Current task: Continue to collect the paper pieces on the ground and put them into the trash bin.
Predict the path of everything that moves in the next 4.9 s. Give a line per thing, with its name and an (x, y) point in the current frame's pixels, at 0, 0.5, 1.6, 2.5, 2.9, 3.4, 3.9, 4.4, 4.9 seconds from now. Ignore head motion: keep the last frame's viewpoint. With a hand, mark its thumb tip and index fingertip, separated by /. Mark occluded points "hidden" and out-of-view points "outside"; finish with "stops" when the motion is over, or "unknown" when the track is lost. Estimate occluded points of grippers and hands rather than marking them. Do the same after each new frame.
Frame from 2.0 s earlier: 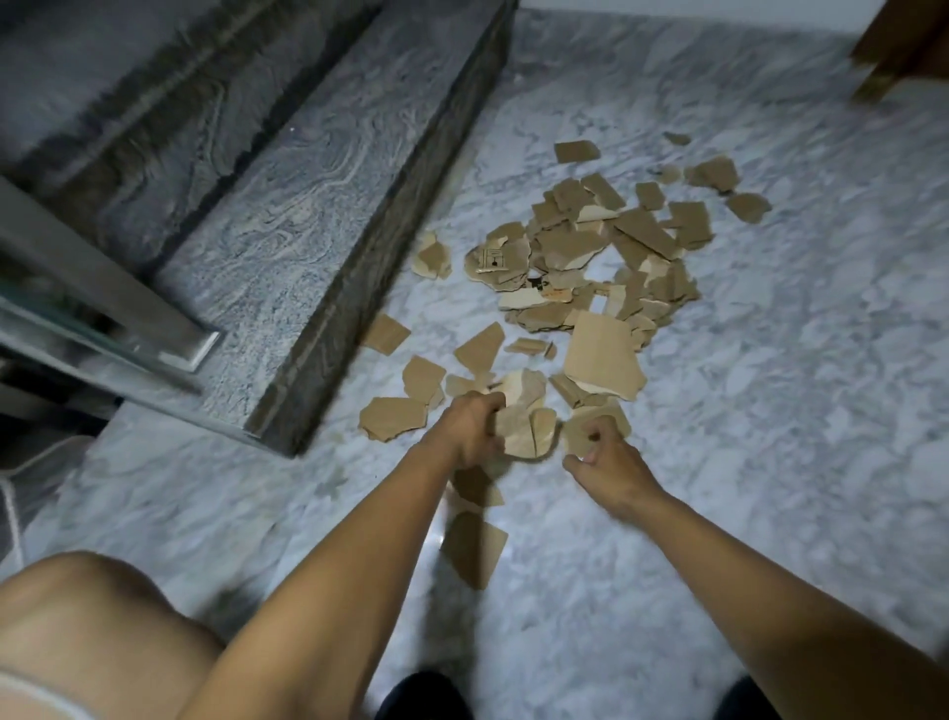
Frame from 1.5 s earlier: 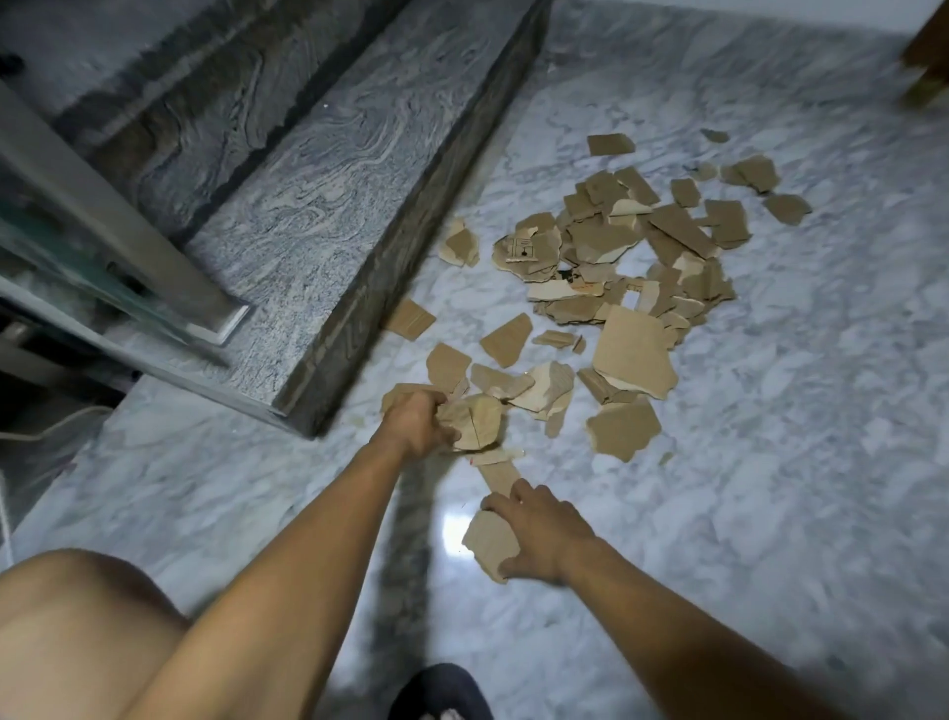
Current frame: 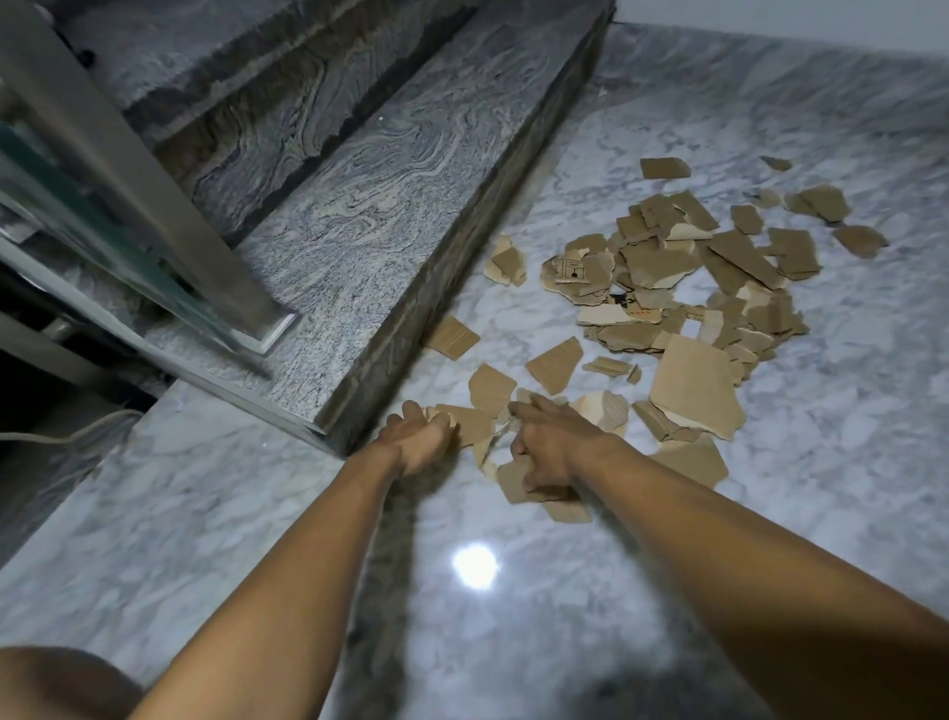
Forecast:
bunch of torn cardboard pieces: (430, 438) (464, 435) (606, 420) (581, 397) (604, 441) (583, 438) (516, 413) (504, 407) (483, 348)
bunch of torn cardboard pieces: (534, 485) (543, 489) (719, 504) (686, 469) (721, 523) (730, 573) (606, 453) (581, 461) (551, 388)
left hand: (443, 417)/(417, 413) (477, 443)/(454, 424) (613, 429)/(582, 412) (592, 403)/(561, 391) (601, 457)/(588, 417) (579, 458)/(567, 422) (502, 436)/(490, 392) (485, 433)/(481, 397) (462, 371)/(462, 334)
right hand: (525, 486)/(520, 468) (531, 482)/(512, 433) (736, 512)/(733, 493) (688, 482)/(689, 448) (724, 519)/(729, 496) (722, 584)/(715, 517) (613, 446)/(606, 412) (594, 454)/(593, 428) (566, 376)/(551, 353)

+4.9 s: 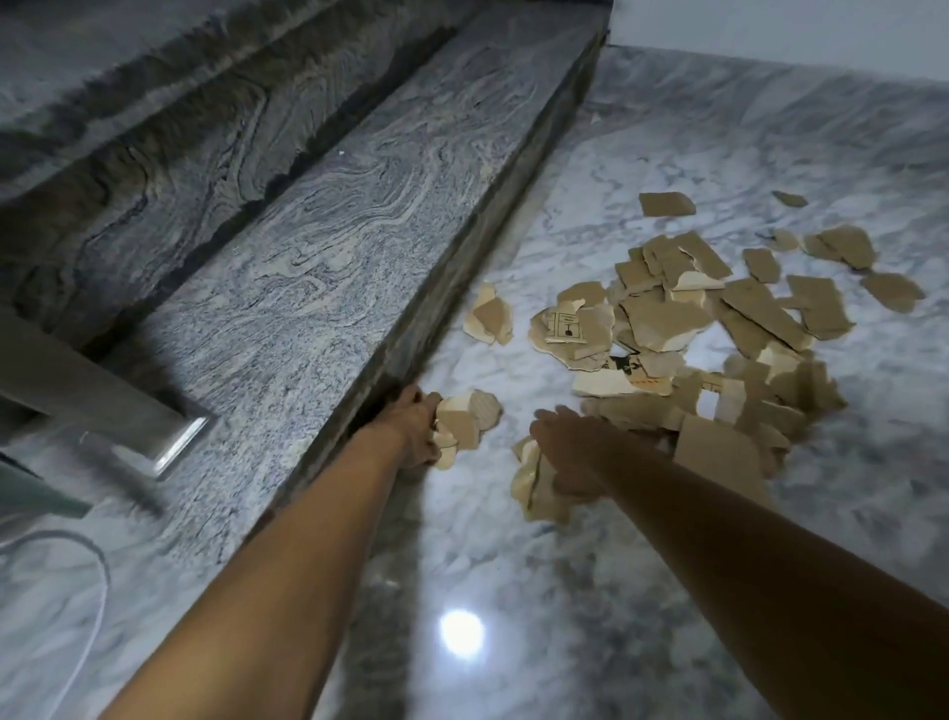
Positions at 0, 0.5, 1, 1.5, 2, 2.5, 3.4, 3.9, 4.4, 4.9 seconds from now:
bunch of torn cardboard pieces: (461, 423) (490, 426) (670, 426) (619, 430) (676, 433) (672, 388) (687, 475) (689, 488) (674, 483) (645, 432)
bunch of torn cardboard pieces: (543, 480) (595, 452) (781, 546) (702, 489) (885, 473) (860, 561) (796, 588) (797, 508) (800, 490) (800, 443)
left hand: (436, 453)/(437, 405) (476, 468)/(455, 434) (664, 470)/(640, 438) (594, 461)/(587, 427) (659, 478)/(648, 428) (662, 426)/(653, 382) (655, 497)/(665, 446) (659, 501)/(669, 470) (651, 504)/(652, 453) (634, 473)/(620, 430)
right hand: (560, 464)/(542, 431) (594, 457)/(596, 404) (802, 550)/(801, 508) (714, 492)/(730, 447) (880, 471)/(878, 434) (843, 566)/(854, 503) (788, 599)/(766, 512) (841, 528)/(828, 503) (847, 509)/(830, 480) (788, 450)/(807, 417)

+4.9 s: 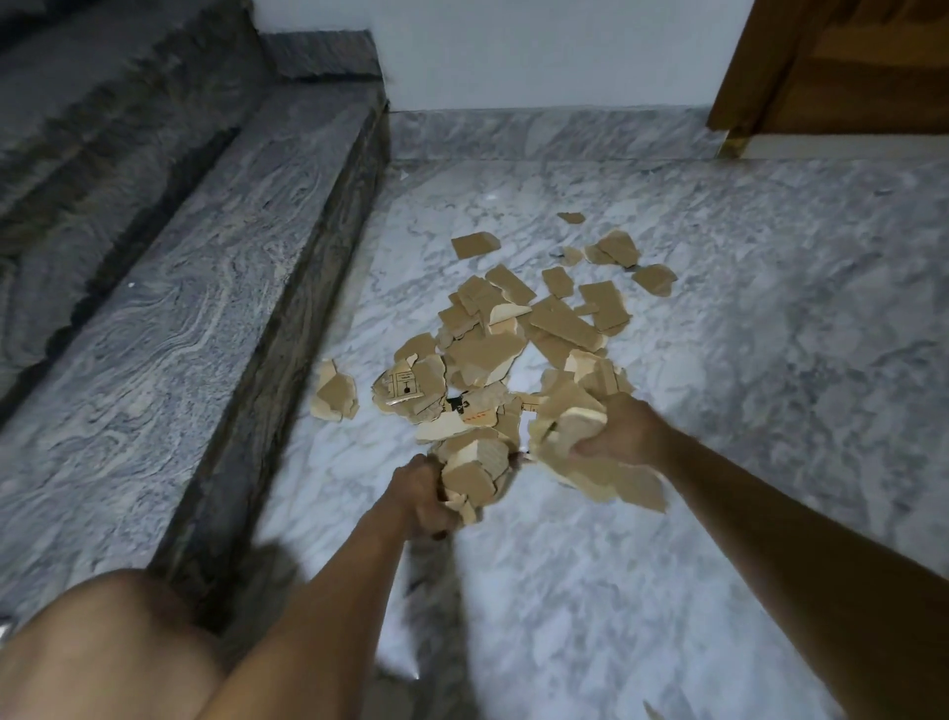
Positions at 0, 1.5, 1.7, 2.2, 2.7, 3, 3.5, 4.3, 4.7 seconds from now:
bunch of torn cardboard pieces: (474, 469) (471, 463) (469, 487) (489, 474) (466, 422) (404, 412) (356, 421) (477, 461) (396, 434)
bunch of torn cardboard pieces: (583, 444) (547, 482) (564, 472) (554, 495) (585, 473) (514, 455) (472, 474) (589, 463) (498, 462)
left hand: (469, 510)/(457, 472) (450, 489)/(448, 451) (451, 520)/(453, 494) (465, 495)/(469, 447) (467, 454)/(459, 423) (420, 444)/(406, 414) (370, 454)/(352, 424) (461, 499)/(456, 447) (391, 471)/(383, 453)
right hand: (571, 455)/(588, 418) (562, 485)/(558, 457) (552, 473)/(556, 431) (567, 498)/(563, 467) (568, 493)/(582, 445) (497, 473)/(514, 423) (450, 486)/(458, 431) (574, 477)/(587, 430) (476, 447)/(507, 412)

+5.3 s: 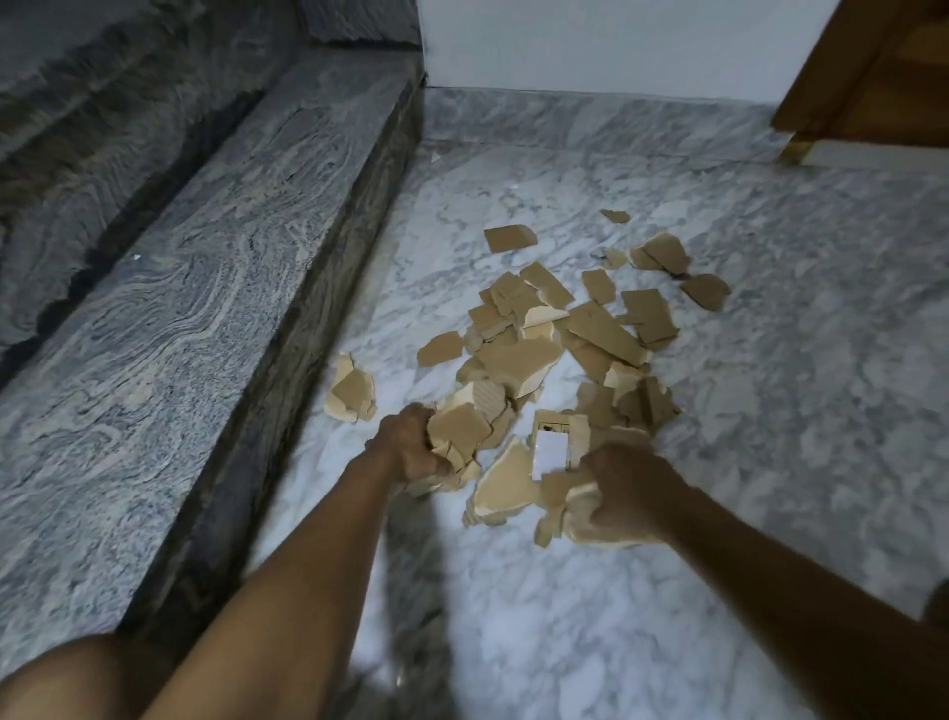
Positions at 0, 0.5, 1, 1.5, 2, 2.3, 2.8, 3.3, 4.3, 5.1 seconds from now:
bunch of torn cardboard pieces: (464, 430) (415, 446) (424, 460) (448, 429) (554, 351) (690, 309) outside hidden hidden hidden
bunch of torn cardboard pieces: (587, 502) (519, 492) (522, 494) (572, 418) (703, 350) (796, 361) hidden hidden hidden hidden
left hand: (455, 475)/(440, 431) (414, 481)/(393, 453) (410, 500)/(388, 463) (446, 471)/(431, 434) (571, 400)/(556, 365) (726, 383)/(730, 376) unknown
right hand: (590, 507)/(587, 479) (531, 504)/(505, 459) (525, 513)/(494, 449) (558, 418)/(567, 384) (724, 338)/(713, 316) (844, 335)/(833, 332) unknown

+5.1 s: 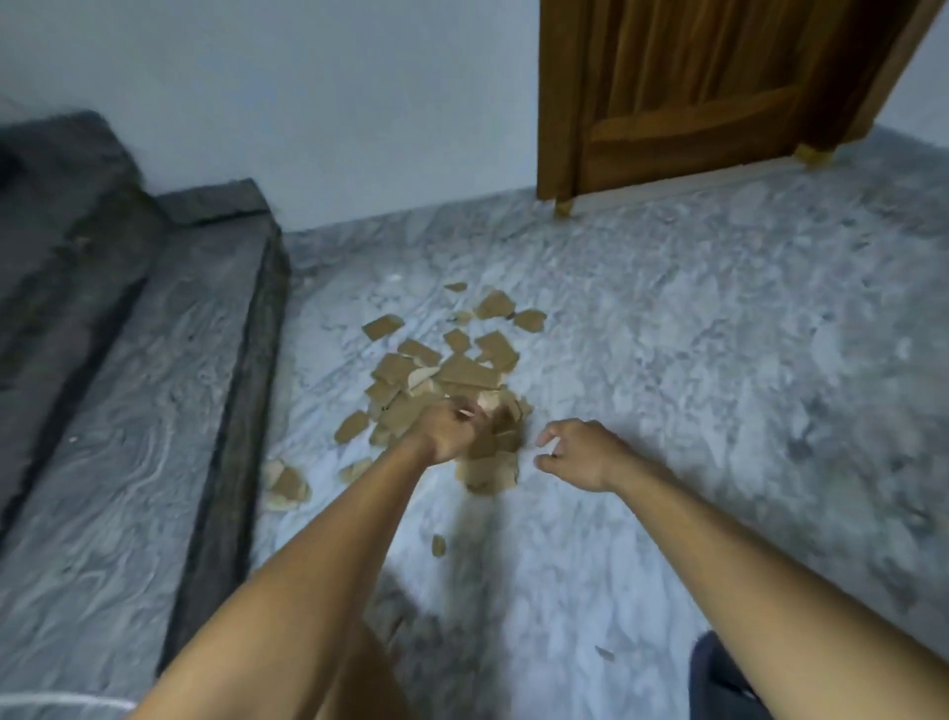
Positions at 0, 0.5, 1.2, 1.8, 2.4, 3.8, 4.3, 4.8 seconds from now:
small bunch of cardboard scraps: (285, 484) (285, 484) (285, 484) (285, 484) (285, 484) (304, 475) (323, 474) (453, 464)
small bunch of cardboard scraps: (486, 471) (495, 459) (463, 462) (477, 478) (482, 486) (449, 442) (466, 412) (498, 497)
left hand: (480, 416)/(486, 423) (456, 478)/(437, 473) (436, 544)/(423, 523) (420, 508)/(418, 504) (379, 474)/(374, 472) (320, 480)/(294, 477) (335, 472)/(316, 488) (446, 475)/(449, 457)
right hand: (529, 460)/(536, 450) (517, 465)/(501, 446) (475, 481)/(472, 468) (483, 482)/(474, 469) (498, 496)/(477, 460) (466, 438)/(452, 415) (461, 424)/(466, 393) (493, 508)/(492, 472)

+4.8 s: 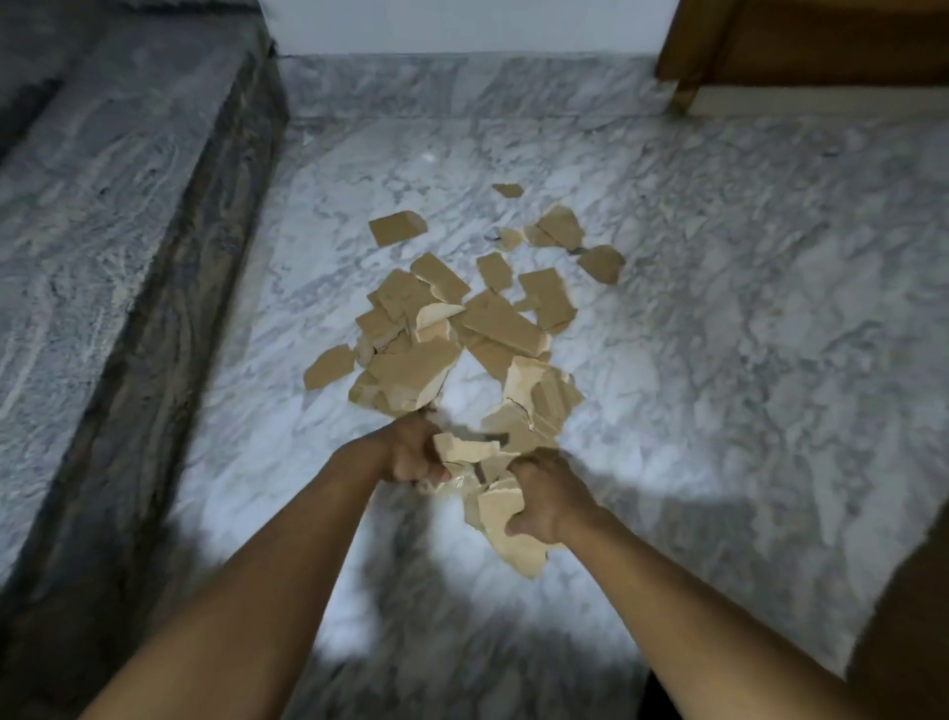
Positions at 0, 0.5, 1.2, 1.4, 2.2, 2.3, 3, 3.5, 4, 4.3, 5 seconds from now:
small bunch of cardboard scraps: (458, 460) (495, 470) (506, 501) (489, 496) (415, 476) (420, 476) (465, 470) (508, 416) (588, 448) (605, 465) (610, 484)
small bunch of cardboard scraps: (512, 523) (532, 526) (586, 446) (553, 418) (492, 441) (493, 446) (545, 417) (643, 403) (680, 451) (710, 408) (669, 418)
left hand: (446, 477)/(454, 446) (471, 481)/(479, 442) (482, 481)/(495, 451) (465, 493)/(459, 474) (401, 494)/(397, 435) (404, 491)/(402, 453) (446, 474)/(453, 443) (484, 433)/(484, 414) (566, 460)/(572, 405) (586, 456)/(592, 426) (588, 485)/(602, 453)
right hand: (501, 534)/(509, 474) (529, 536)/(528, 468) (594, 444)/(584, 419) (560, 427)/(555, 402) (511, 443)/(491, 396) (511, 463)/(499, 392) (535, 433)/(552, 396) (639, 412)/(642, 375) (674, 454)/(683, 417) (695, 418)/(714, 376) (683, 430)/(685, 403)

